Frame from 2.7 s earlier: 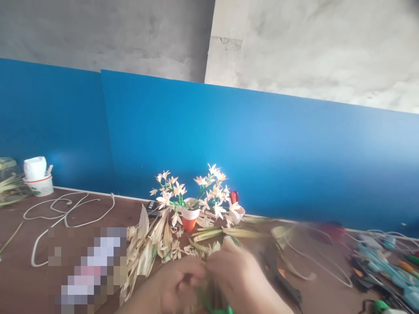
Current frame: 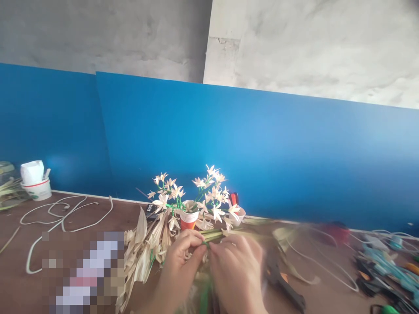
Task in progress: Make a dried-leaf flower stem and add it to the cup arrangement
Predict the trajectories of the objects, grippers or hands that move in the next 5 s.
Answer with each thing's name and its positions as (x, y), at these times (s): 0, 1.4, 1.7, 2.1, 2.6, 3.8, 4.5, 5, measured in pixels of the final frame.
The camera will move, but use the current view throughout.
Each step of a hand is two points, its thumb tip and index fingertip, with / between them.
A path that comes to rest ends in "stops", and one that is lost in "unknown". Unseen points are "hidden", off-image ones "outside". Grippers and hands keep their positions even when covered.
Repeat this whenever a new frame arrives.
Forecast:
dried-leaf flower stem: (207, 248) (204, 253) (207, 262) (204, 253) (204, 247) (204, 248) (203, 252) (204, 258)
green ribbon tape: (205, 292) (186, 281) (188, 286) (184, 283) (186, 284) (188, 285) (186, 281) (189, 285)
left hand: (206, 245)/(205, 255) (207, 252)/(205, 255) (209, 263)/(208, 263) (205, 246)/(201, 258) (206, 243)/(202, 254) (205, 243)/(200, 254) (205, 250)/(200, 257) (205, 251)/(198, 260)
right hand: (214, 246)/(210, 255) (204, 255)/(206, 261) (207, 267)/(208, 275) (210, 259)/(207, 254) (210, 246)/(206, 257) (208, 251)/(205, 258) (208, 258)/(207, 263) (202, 262)/(205, 263)

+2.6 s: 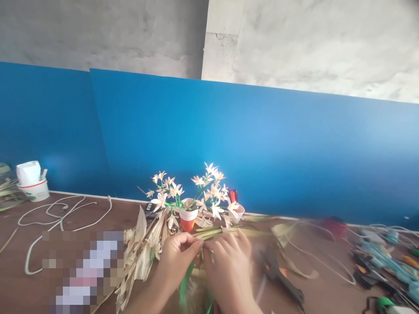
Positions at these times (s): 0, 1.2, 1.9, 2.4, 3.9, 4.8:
dried-leaf flower stem: (203, 244) (203, 246) (203, 249) (204, 255) (203, 245) (203, 245)
green ribbon tape: (185, 281) (188, 282) (185, 278) (188, 283) (198, 280) (196, 283)
right hand: (209, 243)/(206, 255) (208, 248)/(205, 255) (207, 255)/(207, 260) (202, 259)/(204, 261) (207, 249)/(207, 256) (208, 247)/(206, 257)

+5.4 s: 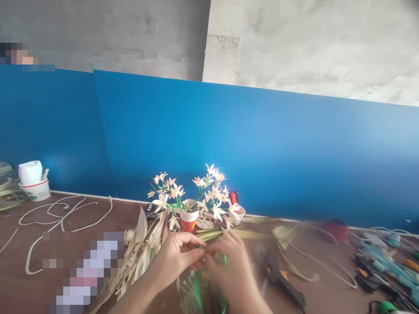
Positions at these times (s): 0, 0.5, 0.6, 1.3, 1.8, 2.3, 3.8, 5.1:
dried-leaf flower stem: (204, 249) (205, 260) (205, 260) (203, 243) stops
green ribbon tape: (198, 288) (201, 295) (200, 296) (199, 282) (200, 284) (204, 289) (205, 290) (202, 293)
left hand: (208, 251)/(206, 250) (207, 258)/(208, 260) (206, 256)/(206, 261) (206, 243)/(204, 249) (207, 244)/(203, 248) (207, 242)/(202, 246) (206, 245)/(200, 251) (203, 241)/(196, 251)
right hand: (209, 255)/(207, 262) (205, 262)/(205, 269) (204, 262)/(204, 269) (211, 244)/(206, 253) (211, 243)/(208, 255) (214, 245)/(209, 254) (212, 243)/(209, 256) (208, 247)/(203, 256)

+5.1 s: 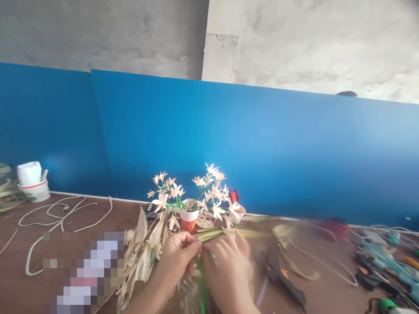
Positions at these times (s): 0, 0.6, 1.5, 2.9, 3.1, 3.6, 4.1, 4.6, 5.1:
dried-leaf flower stem: (202, 244) (201, 243) (204, 252) (204, 253) (202, 256) (194, 252) (191, 237) (193, 228) (196, 230)
green ribbon tape: (202, 292) (192, 283) (198, 293) (197, 289) (199, 288) (186, 286) (184, 274) (188, 270) (192, 270)
left hand: (203, 240)/(197, 251) (204, 240)/(200, 248) (207, 252)/(203, 257) (206, 252)/(201, 258) (204, 251)/(198, 257) (194, 240)/(187, 248) (188, 227)/(183, 237) (189, 224)/(186, 232) (191, 225)/(188, 233)
right hand: (208, 246)/(204, 256) (210, 243)/(203, 251) (202, 259)/(204, 267) (203, 261)/(205, 262) (204, 259)/(205, 267) unknown

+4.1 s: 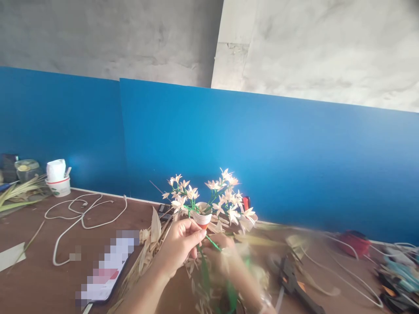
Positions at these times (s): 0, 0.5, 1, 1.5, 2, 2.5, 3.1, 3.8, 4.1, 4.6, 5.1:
dried-leaf flower stem: (209, 240) (211, 232) (214, 233) (215, 232) (215, 233) (215, 234) (217, 237) (216, 238) (216, 238) stops
green ribbon tape: (205, 276) (208, 272) (212, 273) (217, 273) (220, 275) (221, 275) (222, 280) (223, 290) (223, 290) (222, 290) (216, 278)
left hand: (207, 230)/(201, 239) (207, 226)/(204, 235) (210, 228)/(206, 236) (211, 229)/(207, 236) (211, 229)/(208, 235) (212, 230)/(208, 236) (216, 234)/(213, 239) (218, 235)/(215, 243) (217, 236)/(215, 243) (219, 237)/(216, 246) (223, 242)/(221, 245)
right hand: (203, 244)/(202, 242) (234, 248)/(229, 255) (231, 242)/(224, 245) (233, 242)/(224, 245) (229, 242)/(222, 244) (228, 241)/(222, 244) (226, 241)/(220, 247) (223, 242)/(216, 236) (222, 240)/(220, 244) (221, 241)/(219, 244) (226, 240)/(220, 249)

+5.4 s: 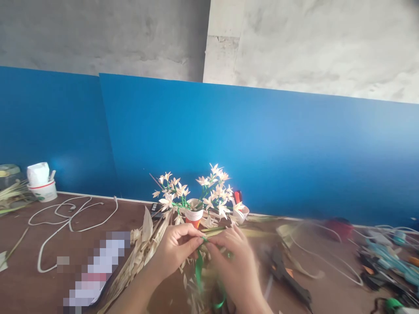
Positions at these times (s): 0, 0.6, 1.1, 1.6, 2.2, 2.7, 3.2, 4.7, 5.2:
dried-leaf flower stem: (205, 240) (203, 253) (203, 254) (203, 237) (205, 244) (204, 239) (205, 234) (203, 252) (205, 241)
green ribbon tape: (199, 272) (193, 276) (192, 279) (199, 280) (199, 276) (201, 280) (204, 279) (201, 284) (204, 281)
left hand: (206, 239)/(207, 241) (206, 244)/(199, 253) (205, 246)/(203, 253) (205, 234)/(199, 244) (206, 240)/(205, 239) (207, 236)/(200, 246) (208, 235)/(203, 240) (204, 243)/(197, 252) (207, 239)/(201, 246)
right hand: (210, 242)/(206, 250) (206, 255)/(206, 270) (205, 257)/(205, 274) (210, 244)/(204, 244) (203, 249)/(204, 254) (209, 247)/(205, 238) (212, 235)/(206, 243) (204, 254)/(204, 261) (212, 238)/(205, 248)

